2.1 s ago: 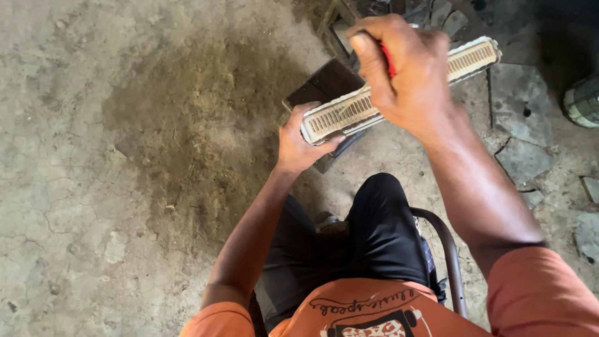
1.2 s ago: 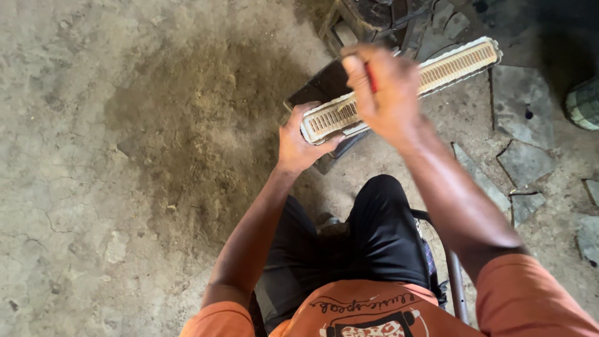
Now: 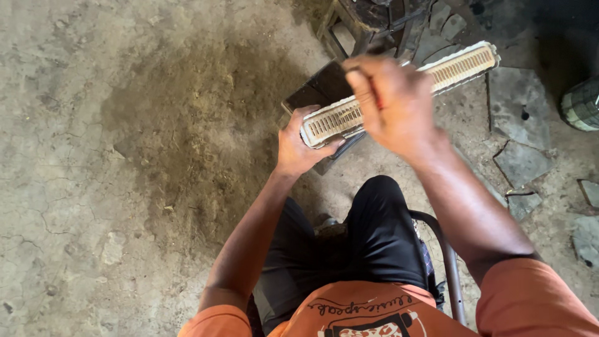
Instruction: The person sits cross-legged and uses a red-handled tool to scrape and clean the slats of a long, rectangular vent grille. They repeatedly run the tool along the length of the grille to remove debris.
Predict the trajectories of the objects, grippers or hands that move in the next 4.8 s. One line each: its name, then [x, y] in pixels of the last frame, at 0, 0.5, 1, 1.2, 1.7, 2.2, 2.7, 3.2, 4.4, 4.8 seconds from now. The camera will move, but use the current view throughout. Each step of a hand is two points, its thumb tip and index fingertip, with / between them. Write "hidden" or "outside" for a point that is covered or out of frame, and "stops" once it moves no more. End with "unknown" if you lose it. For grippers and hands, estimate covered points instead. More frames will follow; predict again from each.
red-handled thin metal tool: [376, 93] [415, 73] [479, 42] [518, 22] [537, 21] [537, 23] [534, 28] [550, 25] [347, 120] [338, 104]
left hand: [340, 141]/[317, 109] [342, 138]/[318, 105] [341, 138]/[318, 106] [341, 139]/[318, 107] [340, 139]/[317, 106] [340, 139]/[316, 106] [340, 140]/[316, 108] [340, 140]/[317, 107] [341, 137]/[320, 105] [338, 130]/[313, 95]
right hand: [349, 74]/[351, 70] [329, 92]/[329, 83] unknown

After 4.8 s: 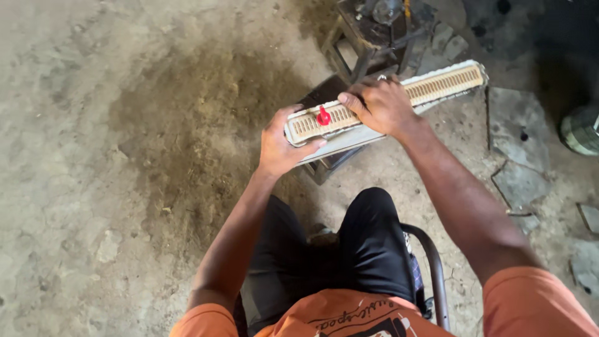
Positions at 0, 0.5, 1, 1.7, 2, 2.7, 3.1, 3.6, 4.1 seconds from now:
red-handled thin metal tool: [323, 117] [318, 116] [325, 93] [316, 111] [328, 96] [319, 109] [327, 103] [312, 105] [322, 105]
left hand: [322, 142]/[300, 107] [329, 124]/[318, 95] [337, 110]/[328, 73] [321, 121]/[319, 92] [336, 106]/[324, 69] [328, 118]/[321, 89] [334, 116]/[331, 87] [322, 114]/[316, 85] [325, 112]/[321, 85]
right hand: [344, 93]/[350, 89] [335, 94]/[345, 96] [333, 96]/[344, 98] [331, 94]/[343, 97] [332, 94]/[345, 97] [331, 95]/[344, 99] [333, 97]/[345, 100] [330, 95]/[343, 98] [331, 93]/[346, 99]

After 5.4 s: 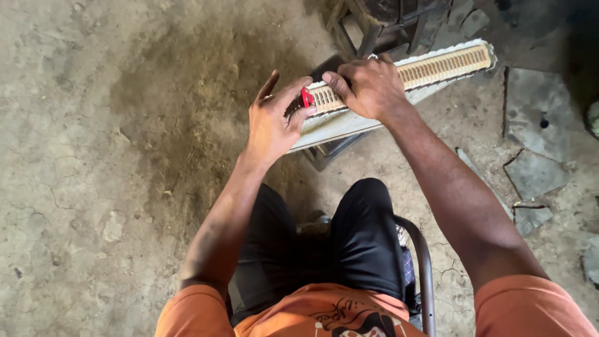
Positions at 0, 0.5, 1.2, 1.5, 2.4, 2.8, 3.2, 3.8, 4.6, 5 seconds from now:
red-handled thin metal tool: [307, 98] [313, 88] [294, 77] [311, 78] [306, 62] [304, 97] [302, 74] [301, 92] [305, 35] [310, 73]
left hand: [313, 106]/[307, 78] [320, 102]/[316, 70] [309, 92]/[296, 57] [323, 94]/[310, 55] [314, 83]/[298, 45] [309, 106]/[303, 80] [313, 94]/[292, 53] [311, 98]/[301, 69] outside outside/[306, 3]

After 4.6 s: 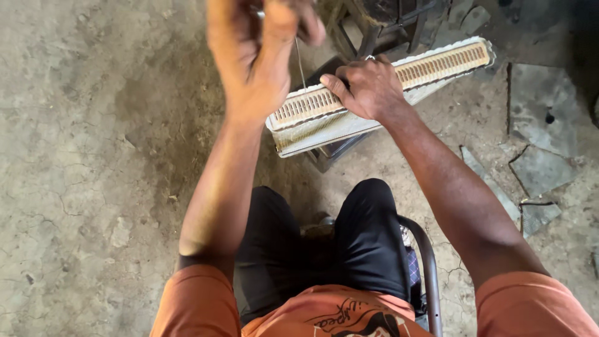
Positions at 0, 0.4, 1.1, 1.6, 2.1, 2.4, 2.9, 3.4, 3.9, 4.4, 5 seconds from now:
red-handled thin metal tool: [296, 39] [304, 75] [306, 77] [305, 74] [304, 75] [313, 11] [318, 83] [307, 99] stops
left hand: [286, 3]/outside outside/[296, 8] outside/[294, 6] outside/[292, 10] outside/[293, 11] [324, 25]/[325, 12] [324, 99]/[318, 79] [312, 116]/[305, 93] [300, 333]/[317, 313] outside/[351, 333] [302, 308]/[337, 272]

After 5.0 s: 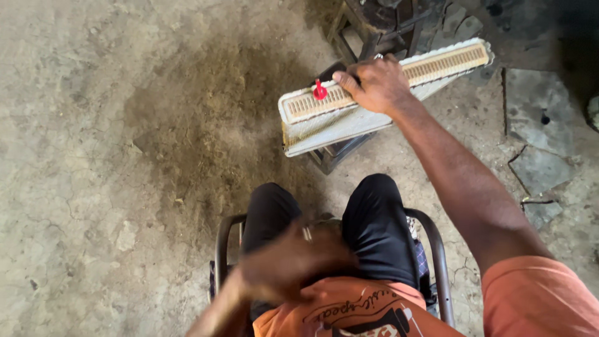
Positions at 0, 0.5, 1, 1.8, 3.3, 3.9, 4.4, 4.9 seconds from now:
long white slotted grille: [387, 81] [391, 85] [394, 93] [394, 96] [389, 92] [392, 94] [391, 91] [388, 91]
red-handled thin metal tool: [319, 91] [319, 91] [328, 109] [344, 100] [353, 88] [341, 95] [329, 109] [344, 79]
left hand: [316, 291]/[348, 254] [322, 129]/[298, 93] [328, 134]/[305, 101] [328, 135]/[306, 101] [326, 134]/[303, 101] [327, 141]/[305, 105] [326, 138]/[303, 103] [325, 136]/[302, 102]
right hand: [336, 78]/[349, 80] [343, 84]/[354, 85] [326, 126]/[327, 95] [334, 108]/[336, 85] [340, 96]/[341, 75] [335, 105]/[335, 85] [326, 115]/[326, 101] [333, 91]/[338, 71]

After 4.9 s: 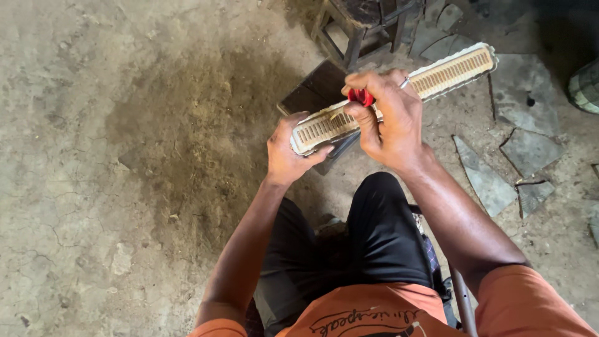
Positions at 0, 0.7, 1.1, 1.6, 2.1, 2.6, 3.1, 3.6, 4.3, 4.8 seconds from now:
red-handled thin metal tool: [360, 96] [377, 101] [335, 124] [369, 102] [330, 123] [361, 102] [336, 110] [344, 112] [352, 106] [342, 99]
right hand: [345, 106]/[352, 87] [364, 105]/[374, 83] [330, 129]/[327, 111] [357, 108]/[361, 84] [325, 127]/[322, 109] [346, 108]/[345, 88] [331, 112]/[330, 92] [334, 117]/[331, 95] [342, 109]/[340, 86] [337, 105]/[338, 82]

